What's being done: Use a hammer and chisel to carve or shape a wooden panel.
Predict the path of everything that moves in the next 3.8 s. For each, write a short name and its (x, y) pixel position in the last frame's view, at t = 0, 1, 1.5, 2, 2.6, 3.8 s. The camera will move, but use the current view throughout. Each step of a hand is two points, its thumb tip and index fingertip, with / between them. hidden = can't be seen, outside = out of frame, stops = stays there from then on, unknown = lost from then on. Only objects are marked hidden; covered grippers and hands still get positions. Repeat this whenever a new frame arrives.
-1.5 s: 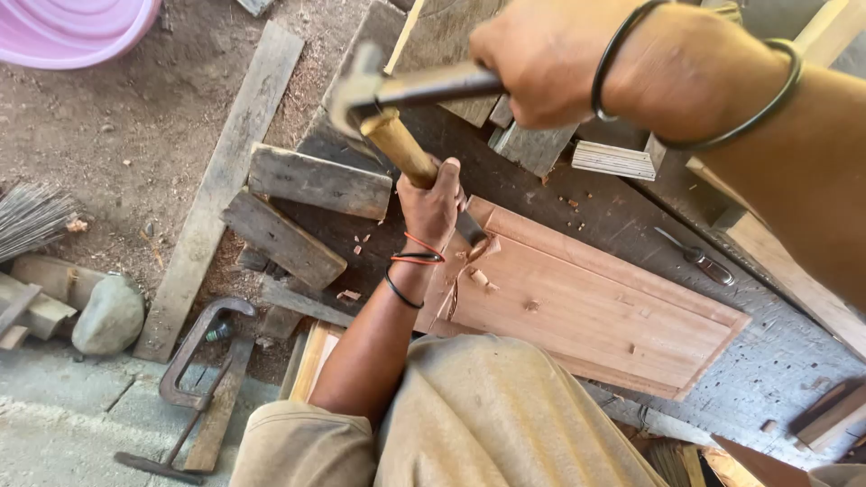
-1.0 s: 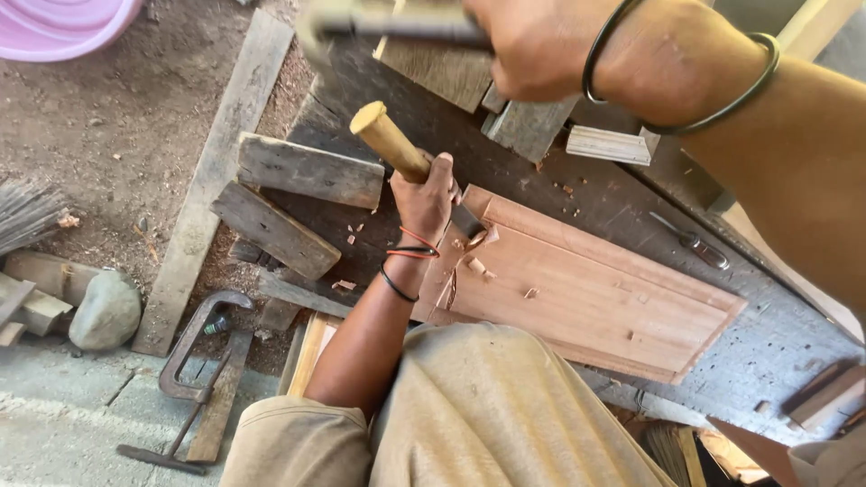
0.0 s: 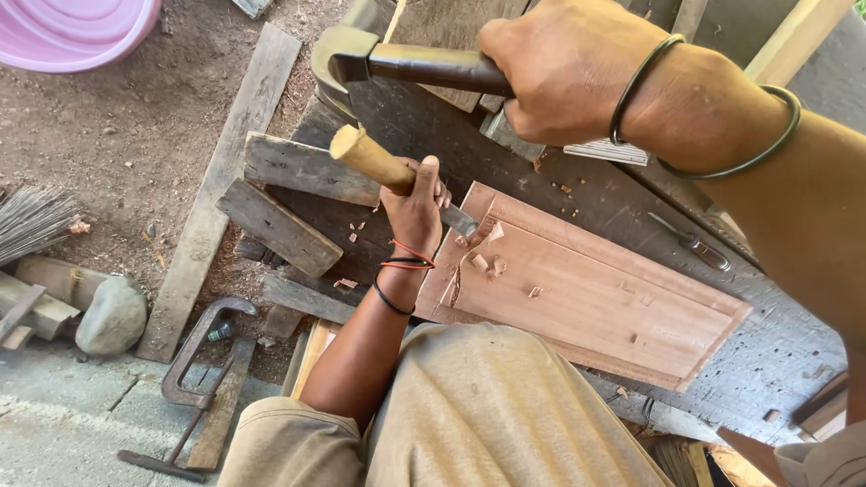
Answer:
claw hammer: (426, 66) (388, 82) (421, 125) (413, 113) (840, 332) (739, 415)
chisel with pale wooden handle: (403, 179) (407, 181) (418, 184) (418, 189) (530, 255) (428, 268)
reddish wooden panel: (582, 288) (582, 288) (582, 288) (582, 288) (582, 288) (564, 263)
left hand: (430, 160)/(420, 171) (437, 165)/(426, 176) (440, 167)/(428, 174) (444, 170)/(432, 182) (534, 251)/(561, 213) (451, 283)/(416, 261)
right hand: (527, 98)/(517, 75) (480, 105)/(471, 87) (490, 118)/(477, 107) (505, 127)/(492, 114) (790, 328)/(800, 341) (701, 326)/(728, 354)

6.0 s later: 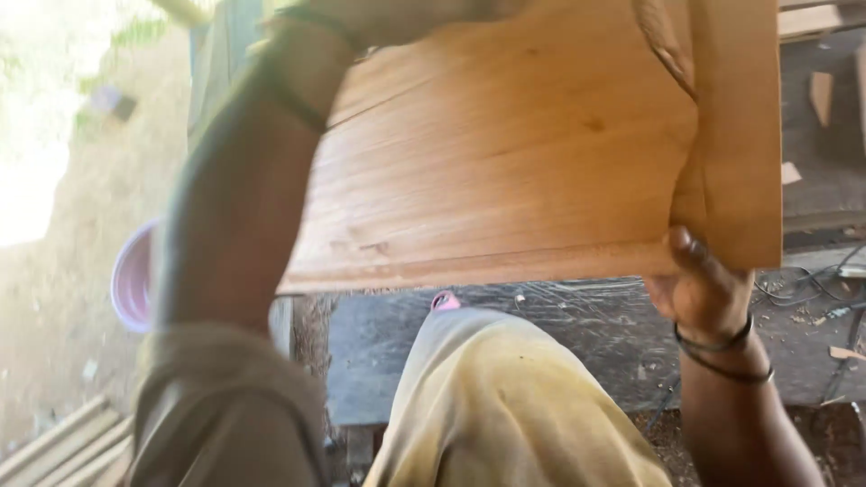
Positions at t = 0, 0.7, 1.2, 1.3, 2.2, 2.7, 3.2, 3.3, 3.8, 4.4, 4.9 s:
claw hammer: (788, 233) (788, 233) (788, 233) (788, 233) (785, 286) (822, 332) (808, 427) (798, 433) (787, 395) (782, 360) (766, 347)
chisel with pale wooden handle: hidden (601, 170) (575, 187) (567, 186) (577, 323) (645, 338) (650, 342) (648, 342) (653, 333) (654, 332) (647, 325)
reddish wooden panel: (521, 142) (516, 263) (499, 244) (498, 237) (587, 223) (568, 200) stops
left hand: (520, 33)/(494, 26) (615, 200)/(606, 176) (582, 200)/(580, 185) (573, 198)/(573, 186) (584, 321)/(590, 313) (653, 347)/(671, 341) (669, 362)/(676, 345) (669, 362)/(675, 343) (669, 357)/(679, 329) (663, 350)/(675, 324) (658, 344)/(672, 321)
right hand: (683, 240)/(665, 233) (663, 315)/(633, 305) (621, 298)/(592, 305) (612, 297)/(584, 313) (703, 317)/(744, 312) (756, 369)/(767, 376) (728, 477)/(737, 479) (719, 480)/(726, 482) (755, 468)/(709, 460) (742, 437)/(701, 434) (722, 420)/(690, 426)

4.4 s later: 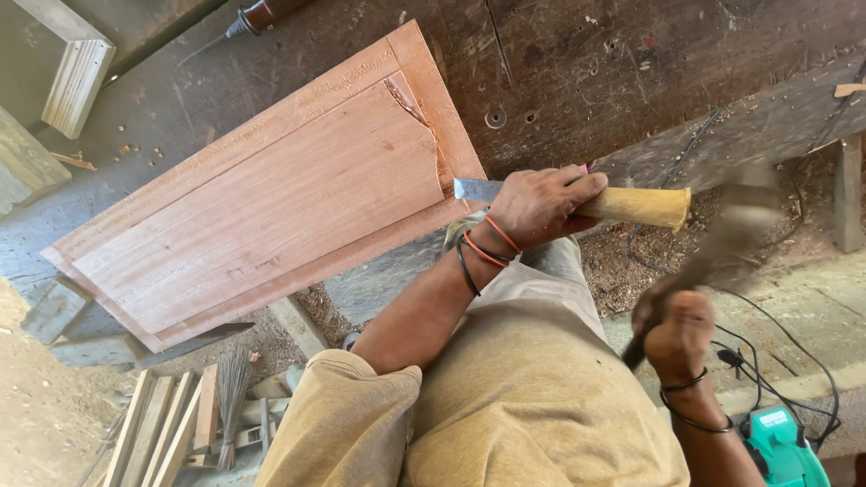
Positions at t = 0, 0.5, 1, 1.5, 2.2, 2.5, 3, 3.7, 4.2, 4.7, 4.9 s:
claw hammer: (701, 266) (684, 240) (710, 258) (687, 259) (680, 257) (698, 255) (689, 252) (689, 240) (721, 231) (692, 241) (733, 231)
chisel with pale wooden handle: (575, 200) (565, 194) (563, 195) (561, 194) (556, 194) (529, 214) (564, 182) (569, 175) (563, 174) stops
left hand: (594, 218)/(599, 178) (588, 211)/(594, 176) (584, 215)/(594, 176) (580, 215)/(592, 174) (584, 212)/(578, 176) (559, 227)/(545, 185) (593, 204)/(584, 159) (604, 195)/(585, 159) (602, 193)/(580, 161) stops
right hand: (707, 298)/(665, 294) (683, 279)/(655, 282) (695, 283)/(655, 285) (688, 276)/(649, 284) (676, 273)/(645, 284) (692, 277)/(652, 284) (687, 272)/(656, 279) (702, 265)/(669, 272) (698, 248)/(671, 265) (689, 254)/(665, 268) (693, 244)/(664, 259)

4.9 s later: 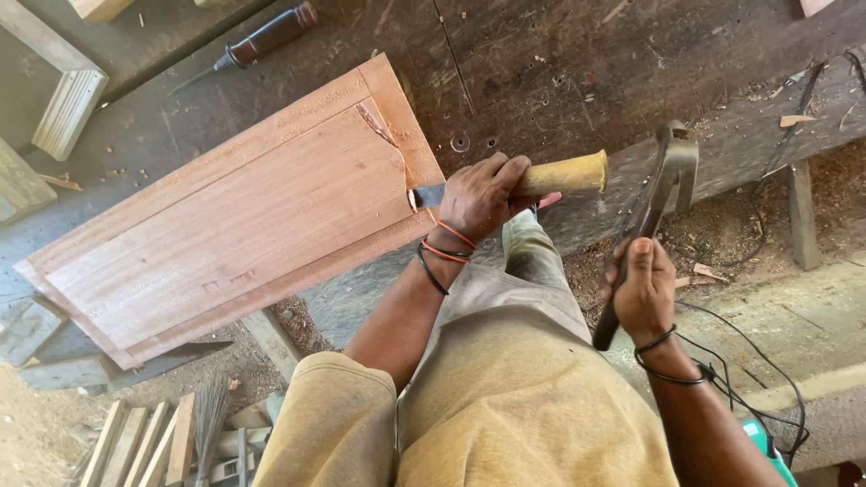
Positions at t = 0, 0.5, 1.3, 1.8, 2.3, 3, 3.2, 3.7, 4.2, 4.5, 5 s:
claw hammer: (652, 219) (630, 233) (666, 226) (666, 202) (655, 180) (674, 167) (626, 182) (659, 181) (678, 184) (636, 194) (634, 193)
chisel with pale wooden handle: (511, 183) (480, 218) (526, 164) (523, 150) (522, 147) (515, 154) (509, 156) (525, 165) (516, 159) stops
left hand: (548, 198)/(526, 165) (509, 222)/(492, 175) (560, 188)/(547, 138) (561, 164)/(541, 122) (558, 157)/(536, 125) (550, 164)/(529, 131) (543, 167)/(526, 134) (553, 177)/(541, 139) (550, 175)/(534, 134) stops
right hand: (639, 243)/(616, 259) (632, 254)/(606, 270) (674, 244)/(639, 258) (677, 218)/(639, 238) (673, 187)/(641, 213) (669, 181)/(640, 208) (640, 193)/(619, 219) (668, 198)/(634, 220) (689, 203)/(647, 221) (649, 206)/(621, 233) (642, 205)/(621, 233)

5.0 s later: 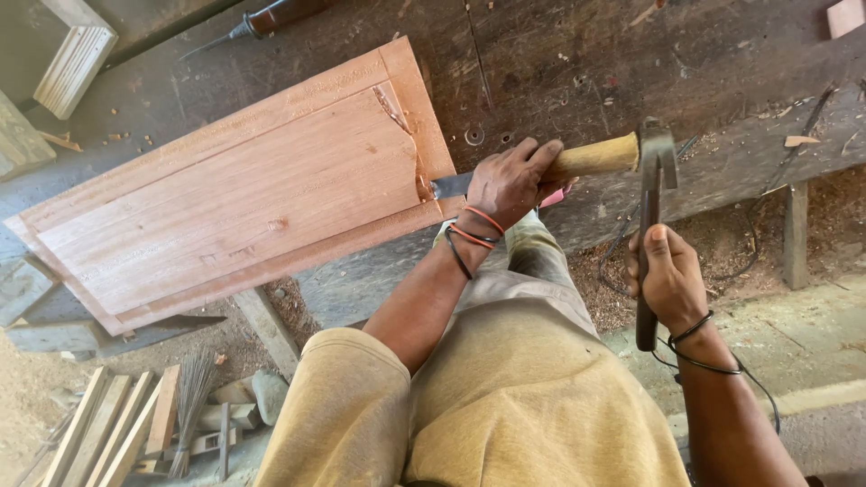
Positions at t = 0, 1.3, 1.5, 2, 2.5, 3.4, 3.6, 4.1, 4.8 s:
claw hammer: (651, 216) (644, 227) (633, 228) (663, 238) (673, 249) (668, 235) (650, 231) (656, 234) (645, 240)
chisel with pale wooden handle: (539, 168) (527, 178) (528, 176) (504, 181) (535, 190) (538, 182) (532, 178) (529, 181) (492, 209)
left hand: (570, 184)/(560, 147) (559, 196)/(548, 157) (559, 197)/(548, 157) (548, 210)/(525, 173) (576, 220)/(554, 177) (577, 208)/(550, 172) (572, 208)/(548, 169) (569, 207)/(544, 168) (527, 219)/(512, 181)
right hand: (657, 228)/(633, 254) (641, 245)/(621, 265) (637, 249)/(618, 267) (670, 253)/(634, 270) (682, 264)/(645, 278) (670, 257)/(635, 267) (645, 251)/(623, 268) (651, 246)/(621, 261) (643, 261)/(615, 273)

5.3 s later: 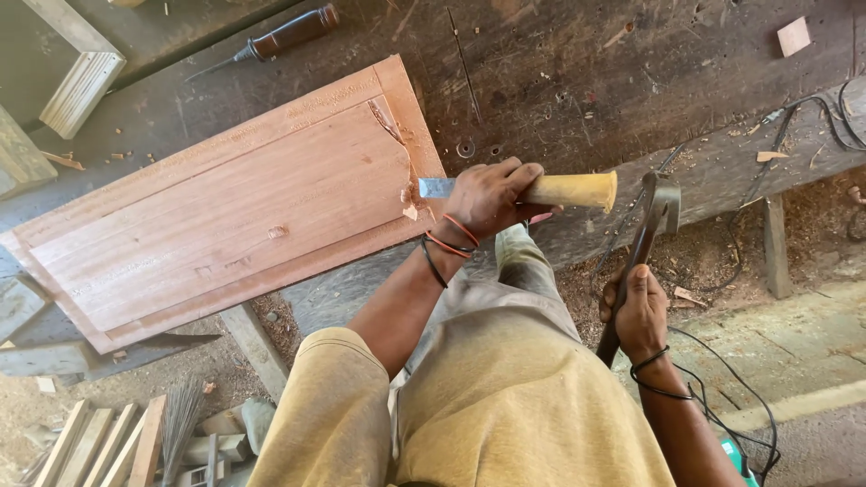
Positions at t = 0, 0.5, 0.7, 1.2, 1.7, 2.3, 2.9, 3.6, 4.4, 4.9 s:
claw hammer: (640, 250) (669, 239) (669, 238) (673, 228) (646, 228) (620, 230) (646, 236) (624, 227) (643, 240) (647, 232)
chisel with pale wooden handle: (521, 189) (523, 182) (527, 178) (524, 169) (524, 168) (509, 184) (519, 173) (512, 170) (519, 192) (520, 181)
left hand: (557, 213)/(539, 173) (562, 203)/(542, 167) (565, 200)/(546, 164) (564, 190)/(544, 153) (565, 194)/(543, 155) (537, 203)/(530, 158) (552, 202)/(544, 161) (537, 192)/(534, 150) (549, 213)/(544, 172) (556, 204)/(545, 162)
right hand: (646, 267)/(615, 281) (675, 263)/(634, 268) (682, 260)/(638, 265) (685, 251)/(640, 256) (646, 243)/(616, 260) (621, 249)/(597, 266) (649, 251)/(618, 264) (627, 244)/(602, 259) (643, 260)/(614, 273) (640, 254)/(613, 263)

